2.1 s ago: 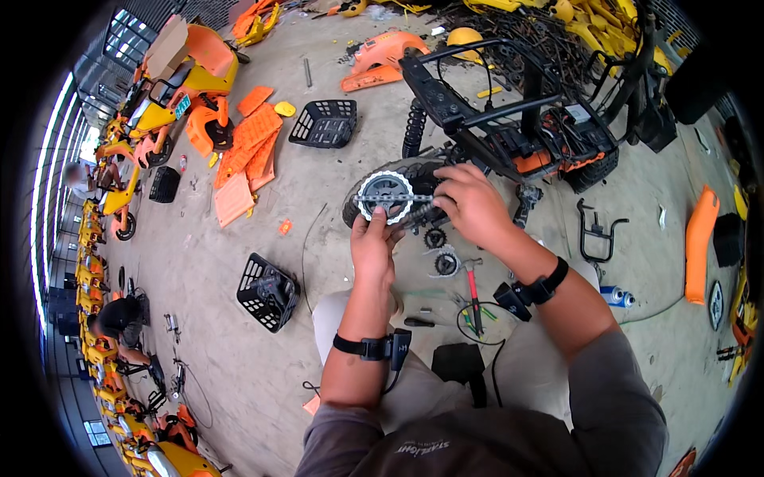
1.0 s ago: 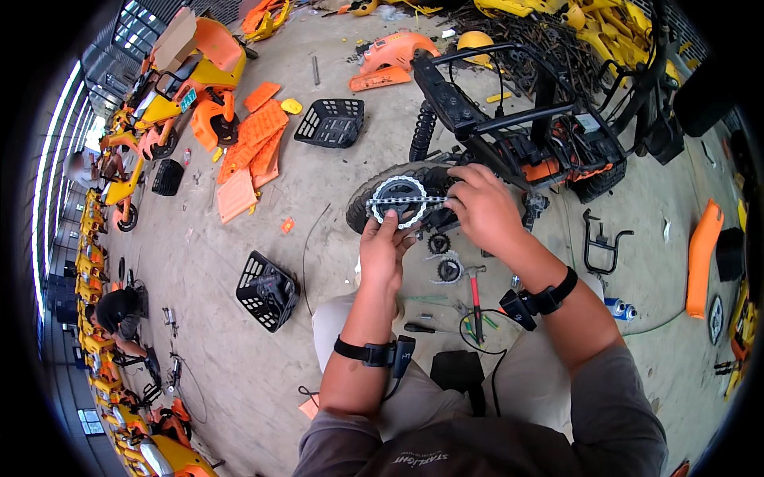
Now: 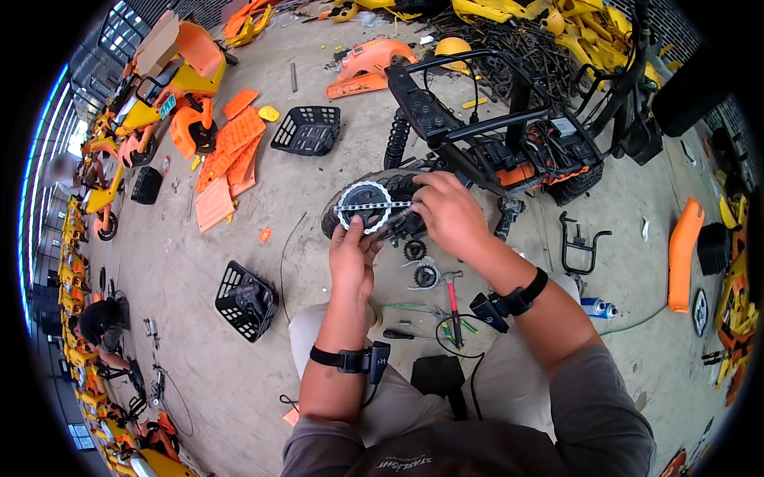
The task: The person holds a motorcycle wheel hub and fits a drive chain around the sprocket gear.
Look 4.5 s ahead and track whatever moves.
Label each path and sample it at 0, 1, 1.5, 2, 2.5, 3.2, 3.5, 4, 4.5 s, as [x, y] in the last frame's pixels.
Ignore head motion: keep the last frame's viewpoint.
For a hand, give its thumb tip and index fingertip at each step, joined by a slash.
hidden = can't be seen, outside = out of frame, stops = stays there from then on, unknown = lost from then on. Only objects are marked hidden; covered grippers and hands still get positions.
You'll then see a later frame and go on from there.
black sprocket gear: [364, 207] [371, 212] [389, 216] [366, 209] [389, 216] [388, 216] [373, 211] [384, 214] [371, 210]
silver drive chain: [376, 206] [382, 208] [392, 212] [386, 204] [391, 212] [389, 213] [385, 206] [389, 212] [382, 207]
left hand: [359, 218]/[362, 213] [365, 221]/[369, 218] [383, 225]/[386, 223] [361, 219]/[364, 216] [383, 225]/[386, 223] [383, 225]/[386, 222] [367, 219]/[371, 217] [379, 222]/[382, 222] [366, 219]/[371, 220]
right hand: [420, 207]/[421, 199] [420, 211]/[421, 203] [413, 218]/[414, 205] [438, 206]/[440, 196] [414, 216]/[415, 206] [411, 220]/[411, 208] [426, 206]/[425, 197] [413, 217]/[414, 202] [430, 209]/[432, 199]

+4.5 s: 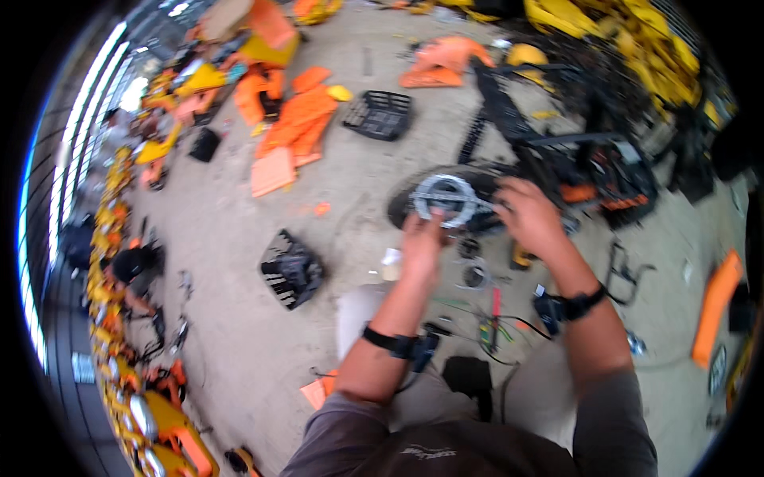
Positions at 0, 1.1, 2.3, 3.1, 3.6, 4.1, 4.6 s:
black sprocket gear: [444, 200] [482, 222] [483, 234] [471, 217] [454, 205] stops
silver drive chain: [456, 199] [483, 199] [494, 217] [474, 208] [464, 210] stops
left hand: [438, 208]/[441, 209] [474, 225]/[475, 225] [478, 238]/[479, 238] [467, 224]/[471, 222] [448, 215]/[451, 213] stops
right hand: [502, 209]/[504, 200] [509, 192]/[512, 187] [500, 194]/[499, 195] [489, 217]/[488, 215] [490, 227]/[493, 206] stops

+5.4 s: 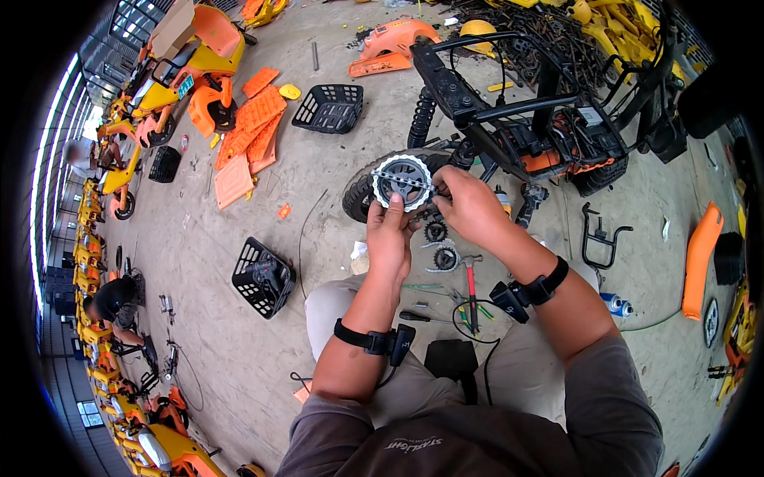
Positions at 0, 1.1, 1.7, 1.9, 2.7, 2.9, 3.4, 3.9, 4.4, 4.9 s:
black sprocket gear: [401, 184] [403, 188] [406, 187] [412, 185] [416, 184] [423, 190] [440, 192] [439, 200] [452, 221] [440, 242]
silver drive chain: [411, 184] [410, 187] [411, 184] [417, 183] [419, 181] [426, 189] [442, 192] [442, 199] [455, 218] [441, 238]
left hand: [396, 195]/[400, 194] [397, 200]/[400, 197] [402, 199]/[405, 197] [404, 196]/[408, 196] [379, 169]/[393, 172] [391, 172]/[402, 176] [412, 181]/[416, 182] [411, 188]/[416, 189] [422, 216]/[424, 210] [416, 236]/[417, 234]
right hand: [440, 199]/[442, 183] [435, 197]/[442, 177] [430, 189]/[427, 188] [435, 189]/[433, 187] [441, 179]/[436, 179] [448, 190]/[445, 193] [458, 196]/[457, 198] [462, 199]/[459, 195] [481, 213]/[471, 203] [453, 225]/[444, 226]

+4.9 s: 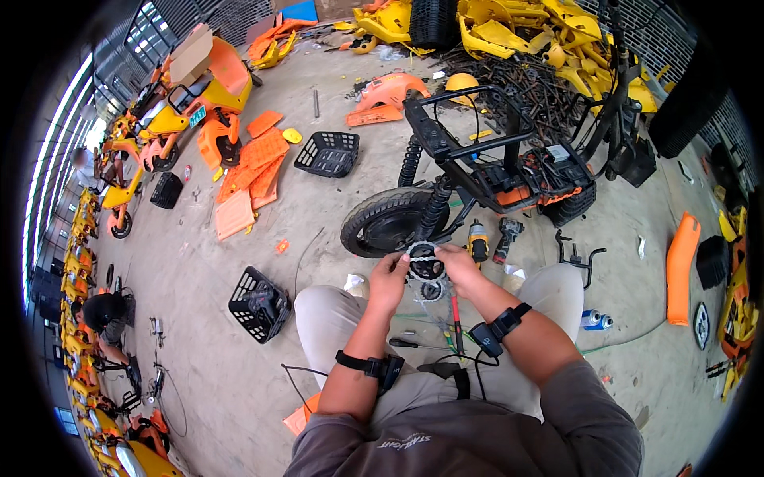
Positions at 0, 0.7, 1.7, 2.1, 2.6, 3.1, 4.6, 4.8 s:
black sprocket gear: [425, 262] [439, 248] [436, 249] [458, 255] [444, 262] [431, 266] [429, 273] [426, 271]
silver drive chain: [426, 259] [437, 244] [436, 245] [457, 250] [444, 257] [428, 263] [426, 269] [423, 268]
left hand: [405, 255]/[405, 256] [451, 438]/outside [461, 351]/[501, 400] [389, 357]/[264, 383] [420, 260]/[418, 247] [400, 256]/[410, 250] [396, 266]/[397, 260] [395, 264]/[396, 258]
right hand: [436, 248]/[428, 251] [457, 246]/[451, 247] [462, 236]/[456, 237] [473, 243]/[466, 242] [459, 249]/[451, 250] [441, 263]/[438, 247] [444, 268]/[437, 254] [442, 267]/[435, 254]

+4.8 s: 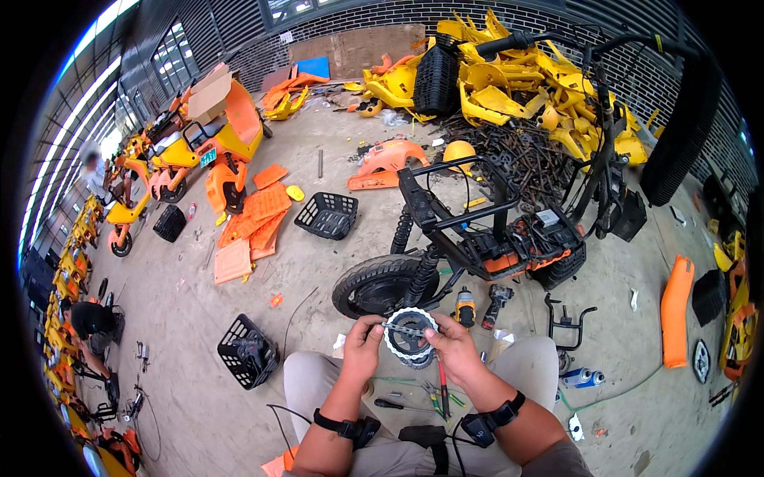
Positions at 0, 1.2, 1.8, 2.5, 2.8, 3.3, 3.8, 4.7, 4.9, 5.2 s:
black sprocket gear: [411, 334] [411, 316] [404, 327] [383, 338] [378, 335] [373, 325] [372, 321] [371, 324] [381, 317] [388, 318]
silver drive chain: [408, 330] [410, 314] [405, 327] [386, 339] [379, 336] [373, 324] [372, 323] [373, 325] [386, 320] [391, 319]
left hand: [381, 326]/[383, 320] [383, 303]/[404, 308] [379, 318]/[399, 323] [353, 324]/[375, 328] [350, 320]/[370, 323] [348, 312]/[368, 314] [344, 310]/[364, 311] [344, 312]/[365, 313] [356, 305]/[373, 308] [363, 306]/[379, 309]
right hand: [426, 330]/[420, 318] [421, 318]/[420, 304] [420, 330]/[421, 330] [408, 333]/[406, 343] [405, 331]/[404, 344] [398, 340]/[399, 340] [397, 338]/[396, 338] [398, 336]/[398, 335] [407, 329]/[407, 329] [403, 327]/[403, 328]

